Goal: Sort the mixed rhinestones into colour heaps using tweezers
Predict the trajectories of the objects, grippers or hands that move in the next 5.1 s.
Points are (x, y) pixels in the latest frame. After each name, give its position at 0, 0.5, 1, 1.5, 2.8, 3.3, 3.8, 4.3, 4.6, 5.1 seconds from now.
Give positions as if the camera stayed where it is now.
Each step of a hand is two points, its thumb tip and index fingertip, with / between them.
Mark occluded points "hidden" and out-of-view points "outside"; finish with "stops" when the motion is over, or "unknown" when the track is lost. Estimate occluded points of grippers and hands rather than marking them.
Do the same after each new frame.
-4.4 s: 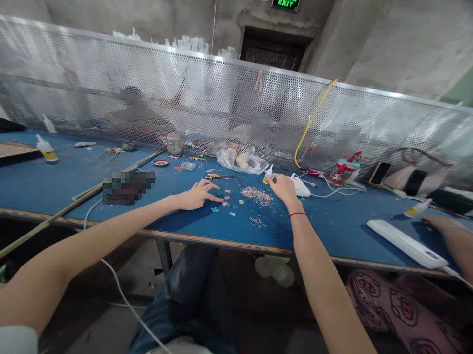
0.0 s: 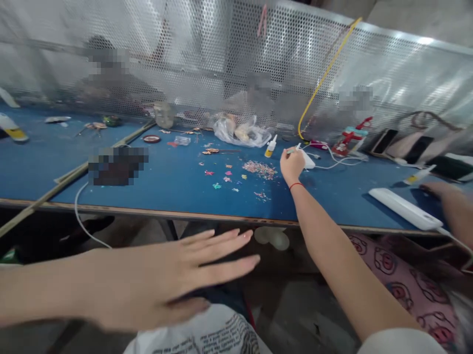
pale green tweezers: hidden hidden hidden hidden (272, 168) (271, 180) (270, 175) (240, 149) (236, 152) (252, 153)
right hand: (287, 151)/(284, 154) (285, 152)/(283, 155) (284, 153)/(282, 156) (283, 154)/(282, 157) (264, 172)/(262, 179) (261, 184)/(261, 189) (262, 181)/(260, 187) (234, 152)/(239, 161) (228, 155)/(233, 161) (243, 152)/(246, 158)

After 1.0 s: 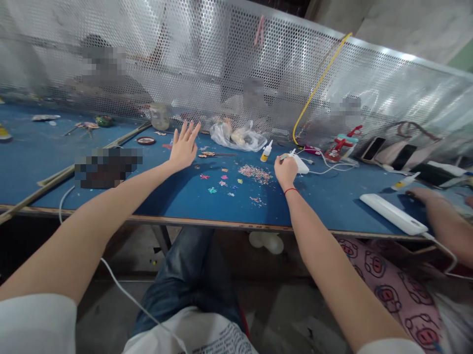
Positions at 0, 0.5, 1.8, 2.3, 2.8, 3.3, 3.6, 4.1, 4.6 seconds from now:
pale green tweezers: hidden hidden (267, 173) (266, 185) (265, 180) (236, 154) (232, 156) (248, 157) (252, 178)
left hand: (195, 144)/(199, 124) (179, 142)/(179, 121) (194, 151)/(186, 137) unknown
right hand: (279, 158)/(277, 161) (278, 159)/(277, 162) (260, 177)/(257, 184) (257, 189)/(256, 194) (257, 186)/(255, 192) (229, 156)/(234, 165) (224, 159)/(229, 166) (239, 156)/(241, 163) (246, 177)/(253, 188)

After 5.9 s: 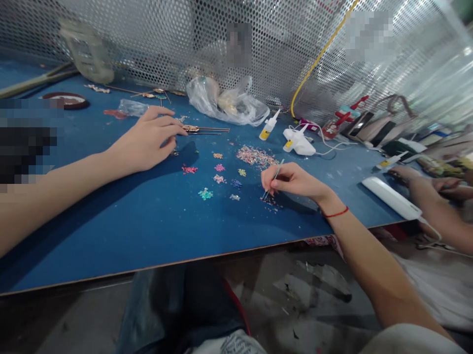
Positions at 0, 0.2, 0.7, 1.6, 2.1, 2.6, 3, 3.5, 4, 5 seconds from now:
pale green tweezers: (273, 179) (274, 179) (274, 184) (279, 185) (279, 185) (278, 184) (277, 184) (277, 175) (227, 152) (221, 147)
right hand: (269, 186)/(270, 192) (267, 189)/(268, 193) (268, 195)/(267, 197) (264, 197)/(268, 197) (264, 196)/(268, 198) (265, 195)/(268, 197) (264, 194)/(268, 196) (269, 179)/(269, 185) (212, 151)/(225, 162) (204, 152)/(217, 160)

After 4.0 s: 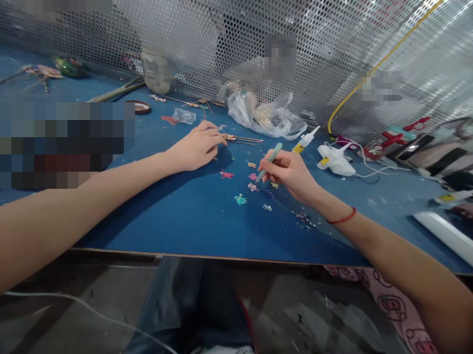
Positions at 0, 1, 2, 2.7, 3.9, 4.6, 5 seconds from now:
pale green tweezers: (269, 162) (262, 157) (324, 170) (303, 188) (297, 193) stops
left hand: (218, 146)/(226, 147) (218, 148)/(227, 149) (230, 152)/(240, 148) (227, 148)/(236, 145) (227, 148)/(231, 145) stops
right hand: (257, 160)/(263, 171) (248, 159)/(255, 167) (323, 179)/(313, 179) (303, 206)/(300, 200) (297, 208)/(294, 205) (295, 209)/(292, 206) (295, 213)/(294, 210)

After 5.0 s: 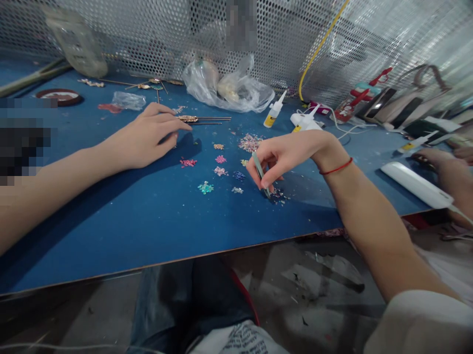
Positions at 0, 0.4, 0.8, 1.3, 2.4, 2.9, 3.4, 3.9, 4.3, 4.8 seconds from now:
pale green tweezers: (261, 173) (272, 172) (276, 174) (273, 174) (268, 173) (261, 170) (282, 170) (287, 173) (286, 169) (277, 168)
right hand: (261, 193)/(263, 189) (270, 201)/(272, 193) (273, 206)/(278, 196) (270, 204)/(276, 196) (263, 205)/(271, 193) (259, 204)/(270, 190) (274, 196)/(271, 202) (281, 196)/(275, 204) (278, 190)/(272, 197) (269, 193)/(267, 193)

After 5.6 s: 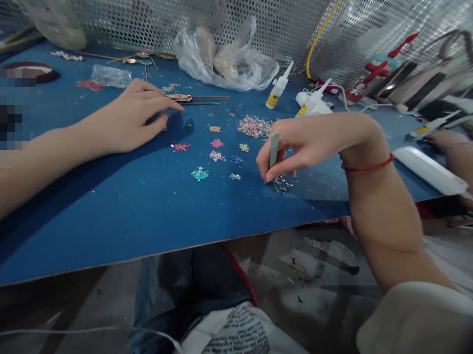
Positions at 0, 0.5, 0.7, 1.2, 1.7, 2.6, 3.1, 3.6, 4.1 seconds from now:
pale green tweezers: (273, 156) (264, 110) (250, 110) (241, 115) (253, 102) (280, 153) (277, 154) (271, 141) (242, 145)
right hand: (264, 184)/(270, 186) (234, 136)/(239, 139) (220, 119)/(227, 126) (218, 121)/(222, 129) (233, 91)/(233, 122) (281, 171)/(277, 174) (273, 176)/(280, 174) (261, 160)/(261, 167) (226, 160)/(239, 171)

